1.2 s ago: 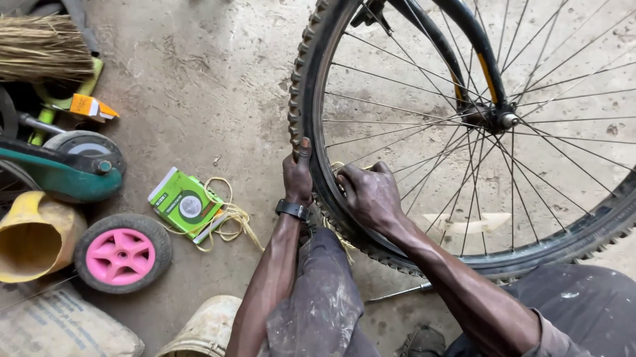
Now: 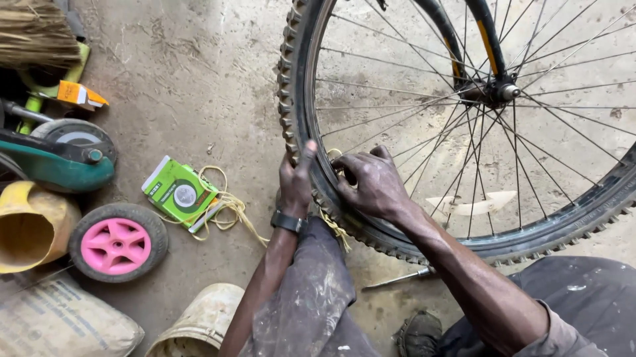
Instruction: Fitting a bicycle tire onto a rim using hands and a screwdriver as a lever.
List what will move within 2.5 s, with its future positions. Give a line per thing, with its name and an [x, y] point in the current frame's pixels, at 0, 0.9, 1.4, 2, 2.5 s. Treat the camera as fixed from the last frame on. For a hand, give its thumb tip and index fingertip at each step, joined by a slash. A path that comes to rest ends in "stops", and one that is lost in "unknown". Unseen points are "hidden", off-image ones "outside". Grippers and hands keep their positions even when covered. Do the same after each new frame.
bicycle wheel with knobby black tire: [491, 91] [495, 75] [499, 81] [494, 87] [489, 94]
left hand: [312, 147]/[310, 155] [312, 164]/[323, 172] [306, 162]/[324, 161] [304, 144]/[325, 144] [314, 164]/[311, 172]
right hand: [340, 181]/[339, 171] [339, 175]/[336, 168] [340, 173]/[333, 164] [339, 176]/[330, 161] [340, 170]/[336, 162]

